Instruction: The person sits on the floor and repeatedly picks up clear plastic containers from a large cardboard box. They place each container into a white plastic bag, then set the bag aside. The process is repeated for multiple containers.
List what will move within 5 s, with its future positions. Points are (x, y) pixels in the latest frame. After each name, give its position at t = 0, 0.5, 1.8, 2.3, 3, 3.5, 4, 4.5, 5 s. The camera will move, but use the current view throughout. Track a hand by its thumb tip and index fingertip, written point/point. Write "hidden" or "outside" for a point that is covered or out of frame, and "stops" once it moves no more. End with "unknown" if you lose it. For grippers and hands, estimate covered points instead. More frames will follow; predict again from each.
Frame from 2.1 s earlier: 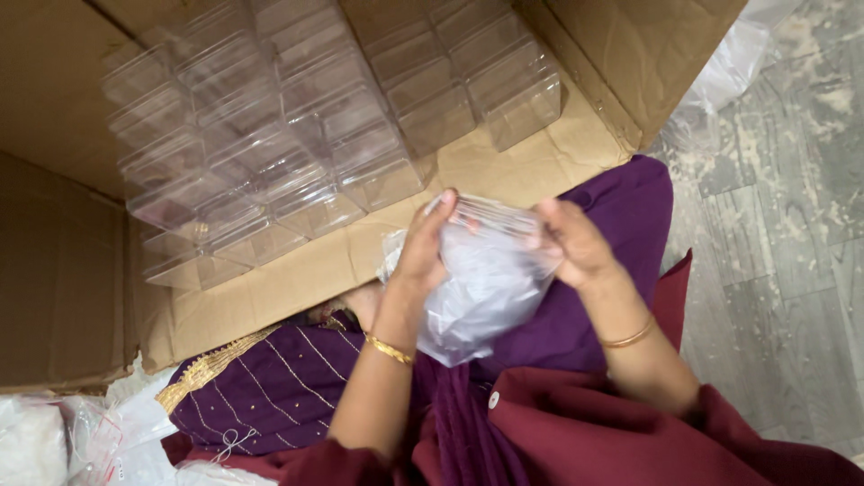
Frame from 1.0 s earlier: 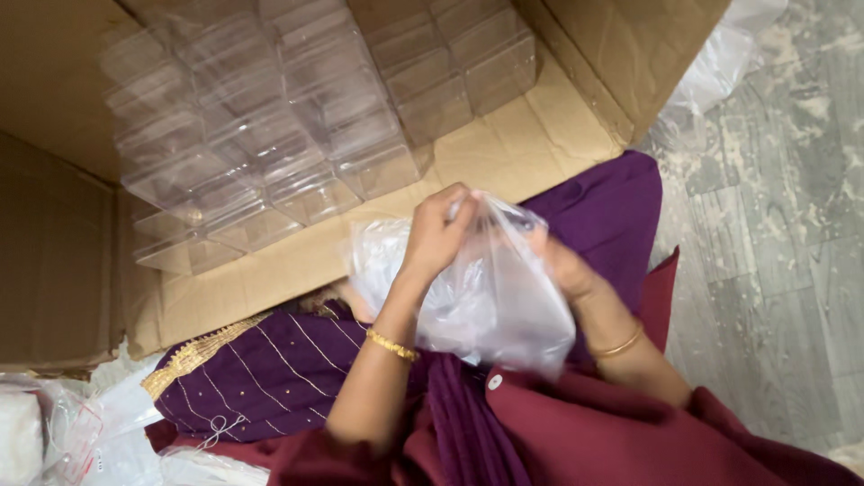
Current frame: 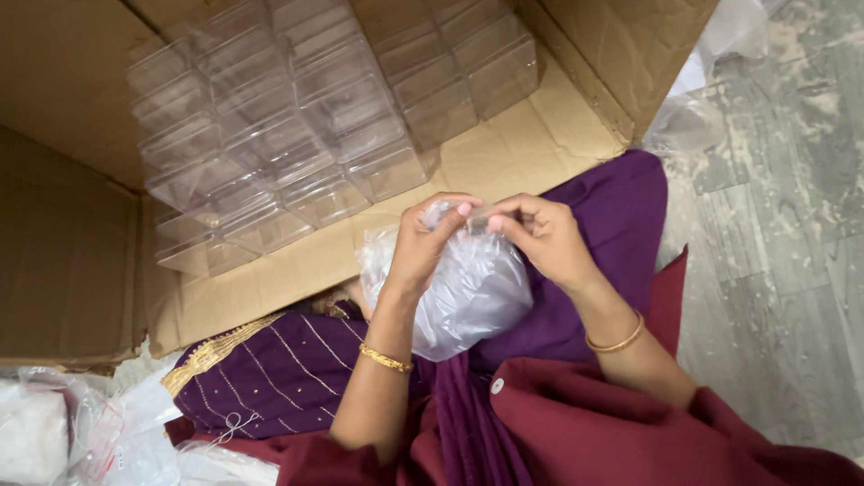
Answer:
bunch of thin plastic bags: (452, 283) (410, 251) (361, 288) (377, 270) (433, 279) (426, 287) (419, 287) (396, 274) (397, 313)
clear plastic container: (354, 121) (354, 121) (440, 195) (487, 330) hidden hidden hidden hidden hidden
thin translucent plastic bag: hidden (436, 211) (480, 227) (482, 325) (730, 60) (730, 60) (730, 60) hidden hidden
clear plastic container: (386, 170) (386, 170) (386, 170) (386, 170) (386, 170) (386, 170) (386, 170) (386, 170) (443, 260)
thin translucent plastic bag: hidden hidden hidden hidden hidden hidden hidden (420, 225) (454, 281)
left hand: (467, 208)/(475, 205) (368, 172)/(359, 171) (374, 199)/(378, 198) (450, 197)/(447, 192) (440, 208)/(453, 193) (427, 211)/(435, 202) (410, 212)/(423, 211) (368, 188)/(360, 193) (396, 234)/(403, 228)
right hand: (499, 220)/(495, 200) (467, 131)/(448, 121) (455, 145)/(451, 141) (499, 247)/(480, 245) (652, 116)/(667, 96) (473, 218)/(463, 212) (463, 211)/(457, 212) (432, 140)/(426, 136) (484, 208)/(476, 201)

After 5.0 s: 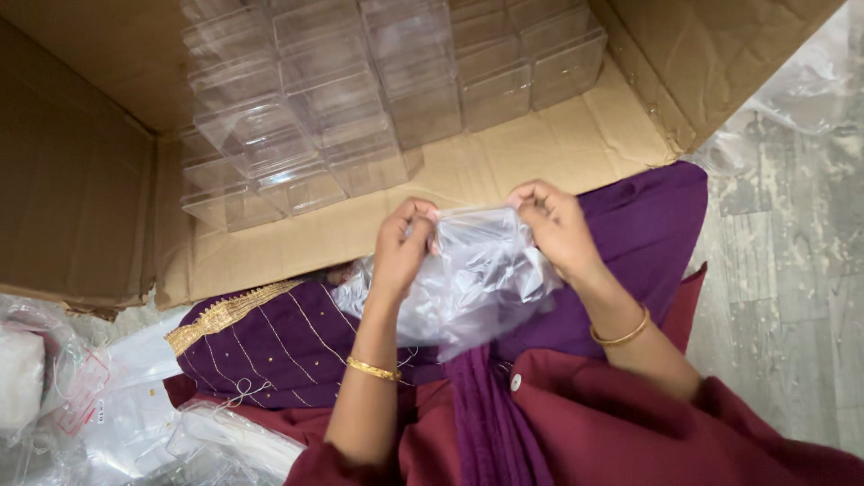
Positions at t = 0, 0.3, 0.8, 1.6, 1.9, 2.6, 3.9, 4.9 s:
bunch of thin plastic bags: (419, 297) (392, 294) (466, 281) (460, 286) (450, 285) (395, 258) (396, 233) (444, 288)
clear plastic container: (479, 250) (494, 263) (762, 183) hidden hidden hidden hidden hidden
thin translucent plastic bag: (479, 273) (487, 279) (755, 185) hidden hidden hidden hidden hidden
clear plastic container: hidden hidden hidden hidden hidden (357, 136) (370, 164) (464, 267)
thin translucent plastic bag: hidden hidden hidden hidden hidden hidden (408, 225) (475, 285)
left hand: (429, 217)/(436, 212) (454, 212)/(455, 209) (489, 211)/(491, 191) (481, 216)/(486, 215) (418, 227)/(433, 224) (325, 212)/(339, 215) (344, 191)/(333, 157) (419, 244)/(416, 247)
right hand: (518, 204)/(511, 196) (525, 221)/(508, 235) (827, 205)/(807, 186) (508, 218)/(502, 212) (504, 222)/(500, 253) (420, 202)/(413, 181) (430, 167)/(401, 132) (512, 226)/(504, 222)

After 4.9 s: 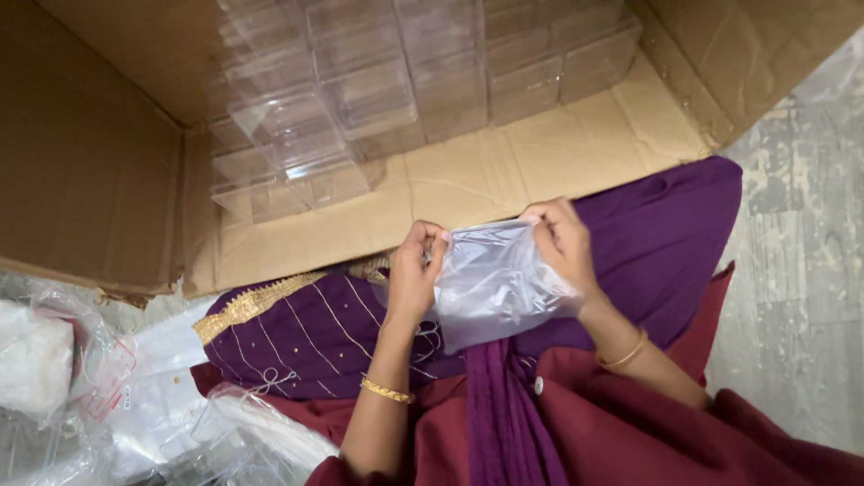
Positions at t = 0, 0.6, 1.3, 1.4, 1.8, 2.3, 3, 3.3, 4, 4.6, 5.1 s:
bunch of thin plastic bags: (466, 283) (411, 267) (519, 277) (512, 282) (500, 284) (420, 234) (455, 295) hidden hidden hidden hidden
clear plastic container: (489, 263) (511, 347) hidden hidden hidden hidden hidden hidden hidden hidden hidden
thin translucent plastic bag: (497, 281) (491, 328) hidden hidden hidden hidden hidden hidden hidden hidden hidden
clear plastic container: (370, 101) (370, 101) (370, 101) (370, 101) (370, 101) (373, 110) (477, 240) (527, 313) hidden hidden hidden
thin translucent plastic bag: hidden hidden hidden hidden hidden (403, 177) (489, 251) (526, 300) (783, 137) stops
thin translucent plastic bag: hidden hidden hidden hidden hidden hidden hidden hidden (491, 267) (485, 278) (466, 288)
left hand: (442, 239)/(438, 242) (500, 203)/(497, 200) (496, 189)/(520, 186) (499, 193)/(520, 186) (478, 216)/(491, 217) (330, 136)/(320, 119) (439, 222)/(432, 207) (492, 196)/(493, 184) (466, 197)/(470, 182) (455, 220)/(467, 218) (434, 227)/(447, 248)
right hand: (536, 223)/(528, 218) (538, 260)/(504, 261) (679, 160)/(685, 129) (548, 226)/(546, 199) (527, 218)/(518, 216) (433, 81)/(414, 64) (512, 214)/(495, 211) (564, 223)/(543, 221) (703, 164)/(704, 156) (514, 234)/(511, 228) (485, 230)/(478, 236)

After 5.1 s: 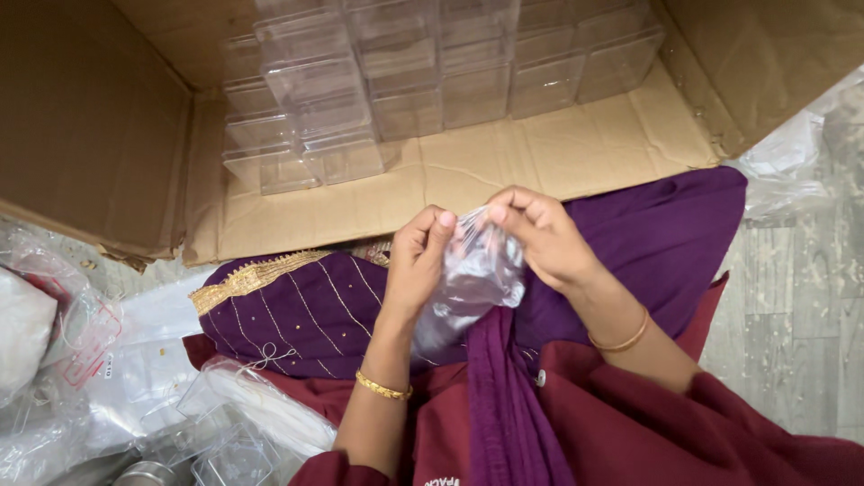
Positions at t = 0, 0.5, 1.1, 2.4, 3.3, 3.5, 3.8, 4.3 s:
clear plastic container: (315, 84) (322, 96) (372, 135) (779, 153) hidden hidden hidden hidden
thin translucent plastic bag: (473, 277) (378, 162) (384, 136) (768, 156) hidden hidden hidden hidden
packet of white plastic bags: (270, 408) (270, 408) (270, 408) (269, 418) (329, 397) (353, 379) (325, 398) (306, 391)
left hand: (447, 214)/(457, 236) (275, 111)/(265, 114) (313, 144)/(321, 133) (251, 393)/(206, 358) (285, 411)/(280, 373) (339, 345)/(343, 325) (341, 350)/(351, 338) (354, 347)/(369, 325)
right hand: (496, 221)/(488, 227) (384, 73)/(373, 65) (402, 110)/(391, 99) (797, 150)/(771, 154) unknown

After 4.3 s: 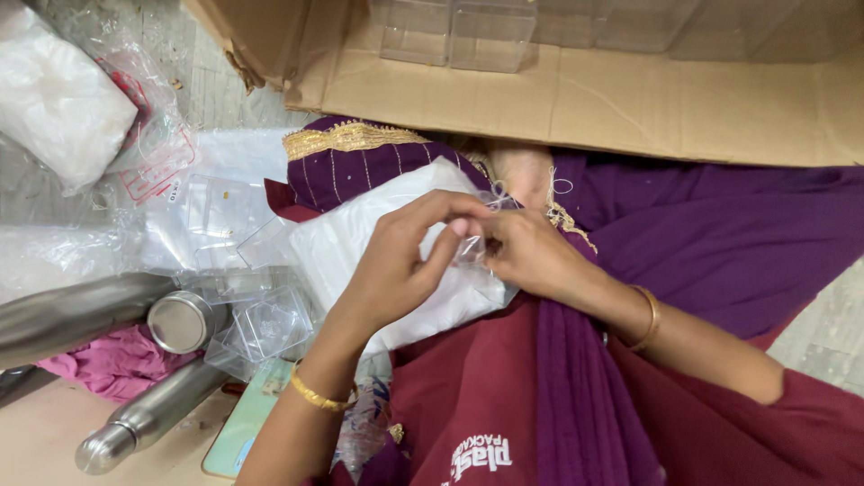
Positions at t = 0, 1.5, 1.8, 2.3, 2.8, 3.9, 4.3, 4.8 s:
packet of white plastic bags: (398, 257) (391, 279) (359, 273) stops
bunch of thin plastic bags: hidden (558, 195) (648, 110) (452, 230) (469, 223) (474, 215) (482, 201) (486, 203)
left hand: (456, 230)/(478, 214) (410, 275)/(425, 235) (365, 246)/(371, 234) (460, 182)/(470, 175) (473, 134)/(481, 140) (457, 106)/(457, 115) (461, 108)/(475, 110) (444, 95)/(442, 125)
right hand: (474, 255)/(472, 238) (624, 161)/(615, 156) (618, 193)/(617, 166) (494, 170)/(489, 130) (536, 62)/(542, 15) (520, 126)/(519, 120) (527, 114)/(526, 110) (595, 115)/(574, 132)

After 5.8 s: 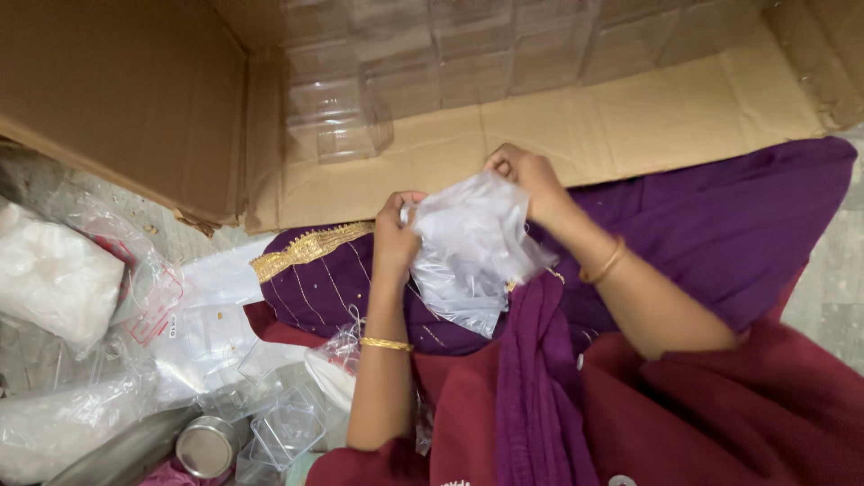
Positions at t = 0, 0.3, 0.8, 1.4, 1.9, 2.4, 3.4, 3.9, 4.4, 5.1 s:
bunch of thin plastic bags: (456, 283) (459, 292) (335, 234) (446, 213) (496, 263) (508, 254) (507, 254) (472, 224) (511, 303) (585, 247)
clear plastic container: (473, 223) (513, 298) outside hidden hidden hidden hidden hidden hidden hidden
thin translucent plastic bag: (479, 236) (504, 284) outside hidden hidden hidden hidden hidden hidden hidden
clear plastic container: (337, 135) (337, 135) (319, 140) (478, 111) (490, 96) (490, 96) (490, 96) (491, 106) (523, 218) outside
thin translucent plastic bag: hidden hidden hidden hidden hidden hidden hidden (514, 149) (539, 252) outside
left hand: (418, 200)/(423, 196) (449, 187)/(454, 179) (279, 150)/(266, 102) (439, 142)/(425, 86) (482, 200)/(500, 195) (483, 188)/(505, 178) (495, 195)/(500, 218) (447, 92)/(440, 74) (479, 196)/(480, 195) (567, 182)/(580, 155)
right hand: (490, 173)/(483, 167) (502, 197)/(476, 222) outside outside (495, 172)/(494, 150) (494, 170)/(498, 142) (548, 183)/(538, 192) (537, 70)/(528, 51) (554, 173)/(536, 182) outside

